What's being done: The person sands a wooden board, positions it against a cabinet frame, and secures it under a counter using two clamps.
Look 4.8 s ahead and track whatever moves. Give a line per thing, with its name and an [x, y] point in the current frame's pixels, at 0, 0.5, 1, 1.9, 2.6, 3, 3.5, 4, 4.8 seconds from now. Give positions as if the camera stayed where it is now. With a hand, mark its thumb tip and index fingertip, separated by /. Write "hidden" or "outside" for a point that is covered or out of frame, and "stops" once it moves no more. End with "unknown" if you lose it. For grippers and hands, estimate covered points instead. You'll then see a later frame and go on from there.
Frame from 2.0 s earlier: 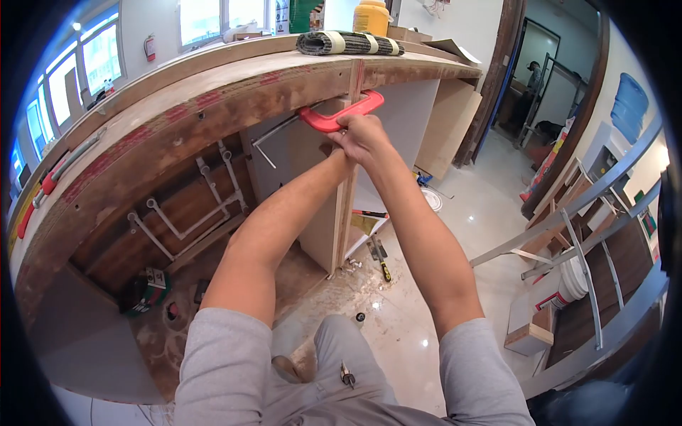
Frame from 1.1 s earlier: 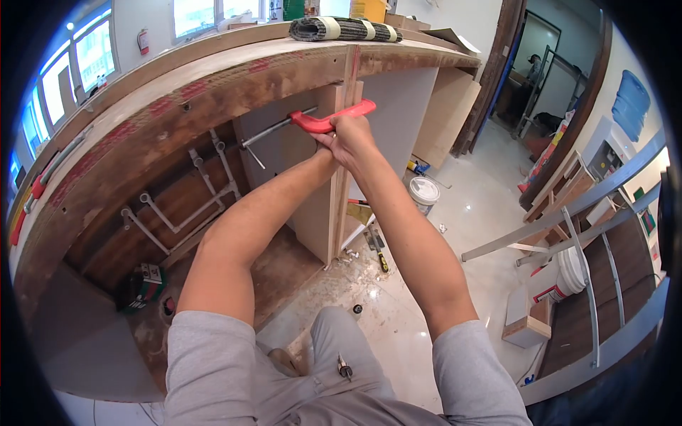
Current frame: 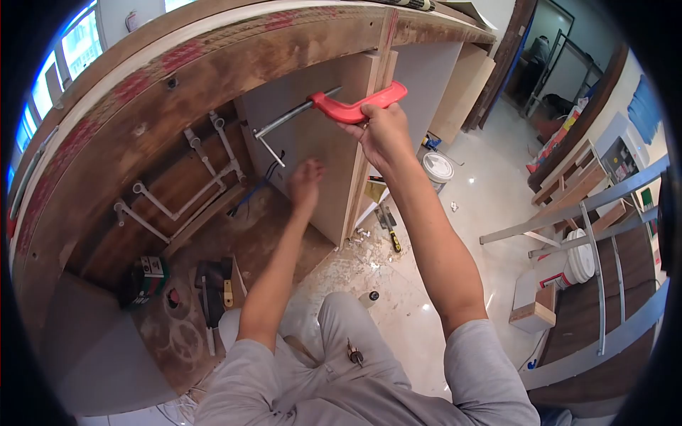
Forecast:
left hand: [308, 162]/[308, 152] [260, 137]/[268, 131] [263, 134]/[259, 111] [244, 135]/[252, 133] [262, 119]/[263, 111] [267, 121]/[265, 113] [262, 134]/[271, 117] [271, 134]/[269, 123] [271, 137]/[279, 130]
right hand: [362, 102]/[365, 96] [363, 102]/[362, 97] [360, 103]/[361, 97] [360, 103]/[360, 96] [359, 104]/[364, 90] [360, 105]/[362, 91] [356, 103]/[369, 96] [356, 104]/[377, 98] [385, 99]/[390, 95]

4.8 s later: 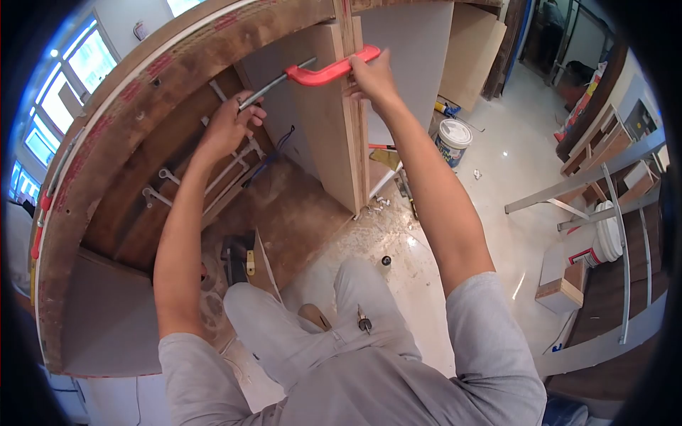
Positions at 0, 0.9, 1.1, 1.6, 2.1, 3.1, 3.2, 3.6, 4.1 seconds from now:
left hand: [253, 109]/[261, 102] [240, 90]/[246, 92] [252, 100]/[257, 96] [255, 106]/[259, 85] [246, 111]/[255, 96] [243, 98]/[252, 97] [245, 97]/[254, 97] [250, 101]/[249, 88] [245, 141]/[231, 113]
right hand: [353, 60]/[365, 57] [366, 48]/[376, 44] [367, 48]/[379, 44] [367, 49]/[377, 46] [367, 51]/[368, 48] [365, 50]/[367, 47] [366, 51]/[367, 48] [368, 51]/[367, 49] [364, 51]/[356, 57]

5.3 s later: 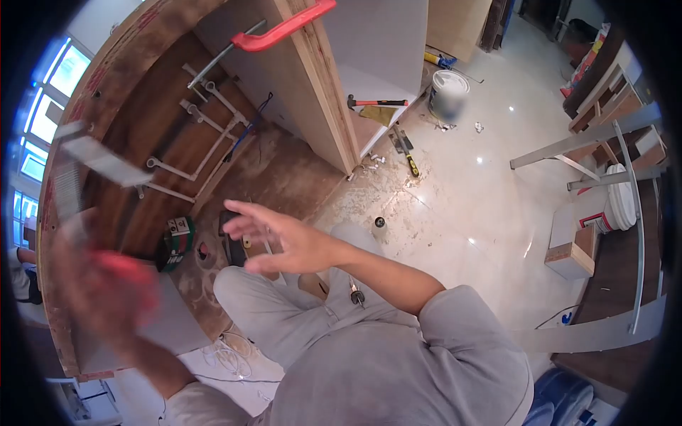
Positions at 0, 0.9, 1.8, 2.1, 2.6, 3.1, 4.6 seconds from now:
red C-clamp: [119, 279] [345, 201] [364, 174] [359, 180] [357, 174] [354, 167] [342, 155]
left hand: [83, 253]/[79, 219] [308, 209]/[323, 208] [318, 195]/[320, 193] [311, 205]/[317, 206] [301, 200]/[302, 197] [308, 196]/[298, 191] [287, 178]/[292, 177]
right hand: [254, 270]/[236, 209] [363, 189]/[348, 181] [378, 152]/[373, 150] [372, 158]/[366, 156] [371, 154]/[365, 152] [368, 150]/[364, 146] [353, 140]/[349, 140]

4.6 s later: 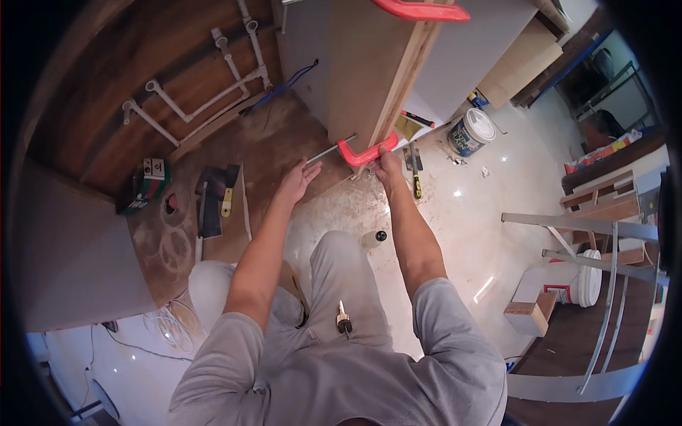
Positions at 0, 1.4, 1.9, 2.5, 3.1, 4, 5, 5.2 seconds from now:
left hand: [302, 158]/[306, 158] [309, 163]/[314, 161] [302, 157]/[302, 154] [296, 163]/[291, 145] [304, 162]/[303, 155] [306, 166]/[308, 159] [302, 158]/[308, 157] [305, 160]/[302, 156]

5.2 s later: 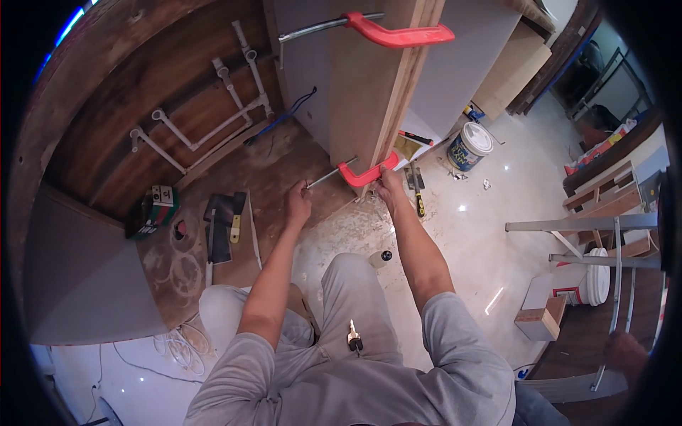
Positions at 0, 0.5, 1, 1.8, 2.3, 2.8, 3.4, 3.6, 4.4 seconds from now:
left hand: [309, 186]/[306, 182] [308, 185]/[311, 185] [311, 191]/[313, 177] [304, 190]/[305, 191] [310, 188]/[305, 180] [311, 188]/[310, 180] [314, 194]/[307, 188] [313, 193]/[317, 197] [308, 186]/[316, 188]

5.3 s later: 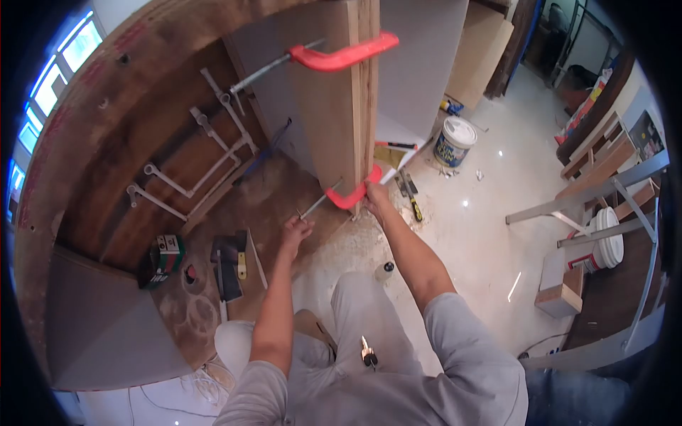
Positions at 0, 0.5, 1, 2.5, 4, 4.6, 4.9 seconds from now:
small bottle with black cap: [385, 271] [385, 271] [385, 271] [385, 271] [385, 271] [400, 229] [403, 234]
left hand: [299, 219]/[304, 216] [298, 212]/[312, 220] [301, 212]/[305, 212] [269, 214]/[261, 204] [258, 208]/[249, 196] [250, 215]/[241, 204] [250, 215]/[239, 202]
right hand: [366, 177]/[363, 178] [365, 180]/[361, 180] [361, 194]/[365, 184] [348, 202]/[344, 179] [388, 279]/[385, 254] [400, 234]/[403, 226] [399, 232]/[402, 213]

